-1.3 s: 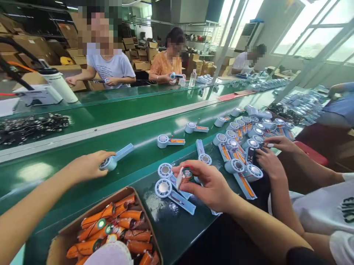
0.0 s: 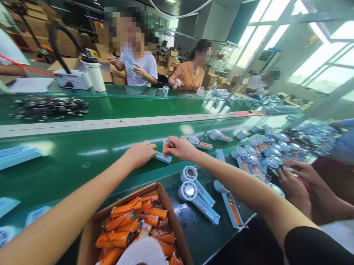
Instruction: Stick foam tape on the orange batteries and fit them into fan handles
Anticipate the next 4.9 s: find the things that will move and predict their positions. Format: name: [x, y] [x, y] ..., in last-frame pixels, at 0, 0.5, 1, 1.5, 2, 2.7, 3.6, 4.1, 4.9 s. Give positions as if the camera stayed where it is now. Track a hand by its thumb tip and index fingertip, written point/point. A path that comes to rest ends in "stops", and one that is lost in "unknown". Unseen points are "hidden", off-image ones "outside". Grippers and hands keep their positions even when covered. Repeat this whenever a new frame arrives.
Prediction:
white foam tape roll: [143, 256] [143, 256] [143, 256] [143, 256] outside outside outside outside [131, 247]
light blue fan housing: [158, 155] [163, 152] [168, 149] [164, 152] [204, 161] stops
light blue fan housing: hidden hidden hidden [12, 184] [12, 184] [12, 184] [12, 184] [12, 184] [71, 154]
orange battery: [167, 149] hidden hidden hidden [212, 162] stops

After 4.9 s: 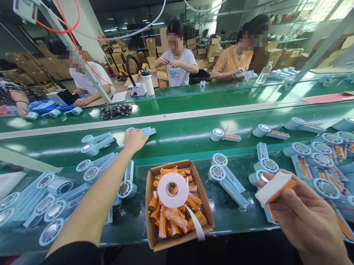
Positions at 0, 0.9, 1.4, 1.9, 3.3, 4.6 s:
white foam tape roll: [173, 189] [173, 189] [173, 189] [175, 193] [157, 223] [199, 245]
light blue fan housing: [142, 133] [177, 140] [178, 140] [206, 136] stops
orange battery: [278, 191] [180, 138] [182, 140] [213, 138] stops
orange battery: hidden hidden hidden hidden [202, 173] [289, 159]
left hand: [146, 138]/[146, 136] [174, 136]/[175, 138] [177, 134]/[180, 135] [174, 210]/[176, 194] [156, 236]/[159, 227] [194, 250]/[200, 239]
right hand: [280, 189]/[277, 175] [180, 141]/[177, 137] [182, 146]/[179, 143] [189, 223]/[192, 214] [202, 184]/[209, 176] [272, 171]/[279, 167]

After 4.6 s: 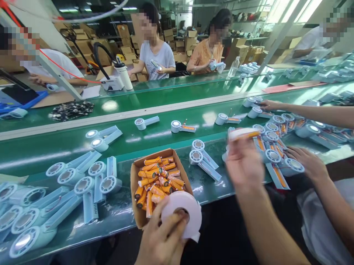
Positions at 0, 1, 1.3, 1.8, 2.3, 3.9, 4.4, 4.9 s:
white foam tape roll: [181, 214] [162, 180] [162, 180] [162, 180] [162, 180] hidden hidden [132, 195]
light blue fan housing: [145, 122] [160, 140] [162, 142] [167, 142] [171, 140] [201, 117] stops
orange battery: [245, 135] [176, 131] [169, 138] [170, 142] hidden [213, 123] stops
left hand: [178, 219]/[182, 209] [155, 143]/[157, 144] [161, 135]/[161, 138] [163, 134]/[165, 137] [165, 130]/[166, 130] unknown
right hand: [230, 144]/[236, 141] [171, 132]/[171, 123] [166, 139]/[163, 134] [167, 144]/[164, 137] [169, 144]/[170, 141] unknown

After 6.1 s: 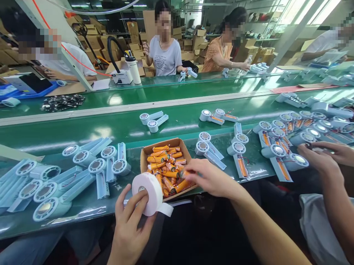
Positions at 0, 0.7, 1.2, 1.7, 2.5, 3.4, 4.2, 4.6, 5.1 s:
white foam tape roll: [147, 194] [166, 187] [171, 169] [184, 166] [196, 175] [170, 178] [170, 178] [170, 178] [161, 178]
light blue fan housing: [157, 123] [157, 123] [157, 123] [157, 123] [157, 123] [183, 129] [187, 129] [188, 126] [207, 123]
orange battery: [184, 184] [190, 183] [193, 165] [207, 156] [220, 169] hidden [189, 130] [200, 128] [214, 124]
left hand: [148, 205]/[149, 196] [155, 194]/[169, 187] [194, 196]/[181, 169] [200, 193]/[201, 197] [212, 185]/[208, 181] [177, 128]/[178, 130] [187, 123]/[185, 122] [184, 123]/[185, 120] [158, 182]/[162, 177]
right hand: [184, 175]/[185, 179] [181, 189]/[186, 174] [195, 166]/[193, 155] [216, 156]/[215, 148] [226, 170]/[234, 162] [195, 128]/[193, 120] [190, 129]/[188, 126] [191, 129]/[189, 129] [179, 182]/[179, 182]

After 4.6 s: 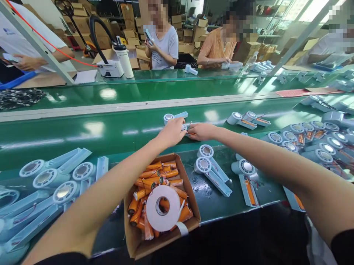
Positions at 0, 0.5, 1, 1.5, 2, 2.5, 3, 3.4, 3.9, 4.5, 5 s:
white foam tape roll: [163, 207] [150, 216] [112, 214] [133, 214] [157, 211] [172, 206] [154, 195] stops
light blue fan housing: [185, 130] [207, 127] stops
light blue fan housing: [174, 117] [174, 117] [174, 117] [174, 117] [174, 117] [174, 117] [174, 117] [194, 120] [178, 144] stops
orange battery: [199, 132] [215, 128] stops
orange battery: hidden hidden hidden hidden [191, 238] [229, 216] [324, 201] [325, 200] [190, 138] [185, 145] [177, 143]
left hand: [182, 133]/[183, 127] [145, 227]/[150, 222] [110, 230]/[113, 223] [122, 234]/[133, 224] [135, 238]/[156, 223] [181, 223]/[183, 209] [177, 145]/[174, 143] [189, 128]/[190, 124] [176, 142]/[176, 144] [180, 138]/[182, 139] [183, 133]/[179, 133]
right hand: [190, 137]/[188, 137] [173, 241]/[174, 227] [149, 193]/[147, 183] [172, 211]/[168, 177] [182, 215]/[163, 196] [206, 188]/[207, 171] [280, 192]/[294, 173] [311, 205]/[313, 191] [184, 142]/[181, 134] [185, 150]/[182, 140] [181, 146]/[183, 143]

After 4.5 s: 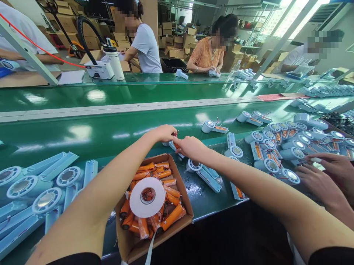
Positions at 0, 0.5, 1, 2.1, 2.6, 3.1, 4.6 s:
white foam tape roll: [147, 197] [147, 197] [150, 196] [119, 227] [97, 248] [126, 244] [161, 243]
light blue fan housing: [173, 144] [171, 144] [158, 149] stops
orange battery: [177, 146] [169, 144] [155, 139] stops
orange battery: hidden hidden hidden hidden hidden [169, 201] [185, 225]
left hand: [172, 140]/[174, 141] [174, 135]/[171, 135] [147, 203]/[154, 191] [114, 251]/[123, 232] outside/[99, 254] outside/[127, 249] [143, 264]/[159, 246]
right hand: [177, 151]/[174, 142] [174, 147]/[175, 144] [230, 226]/[229, 235] [149, 241]/[161, 236] outside [171, 188]/[165, 189] [182, 231]/[169, 215]

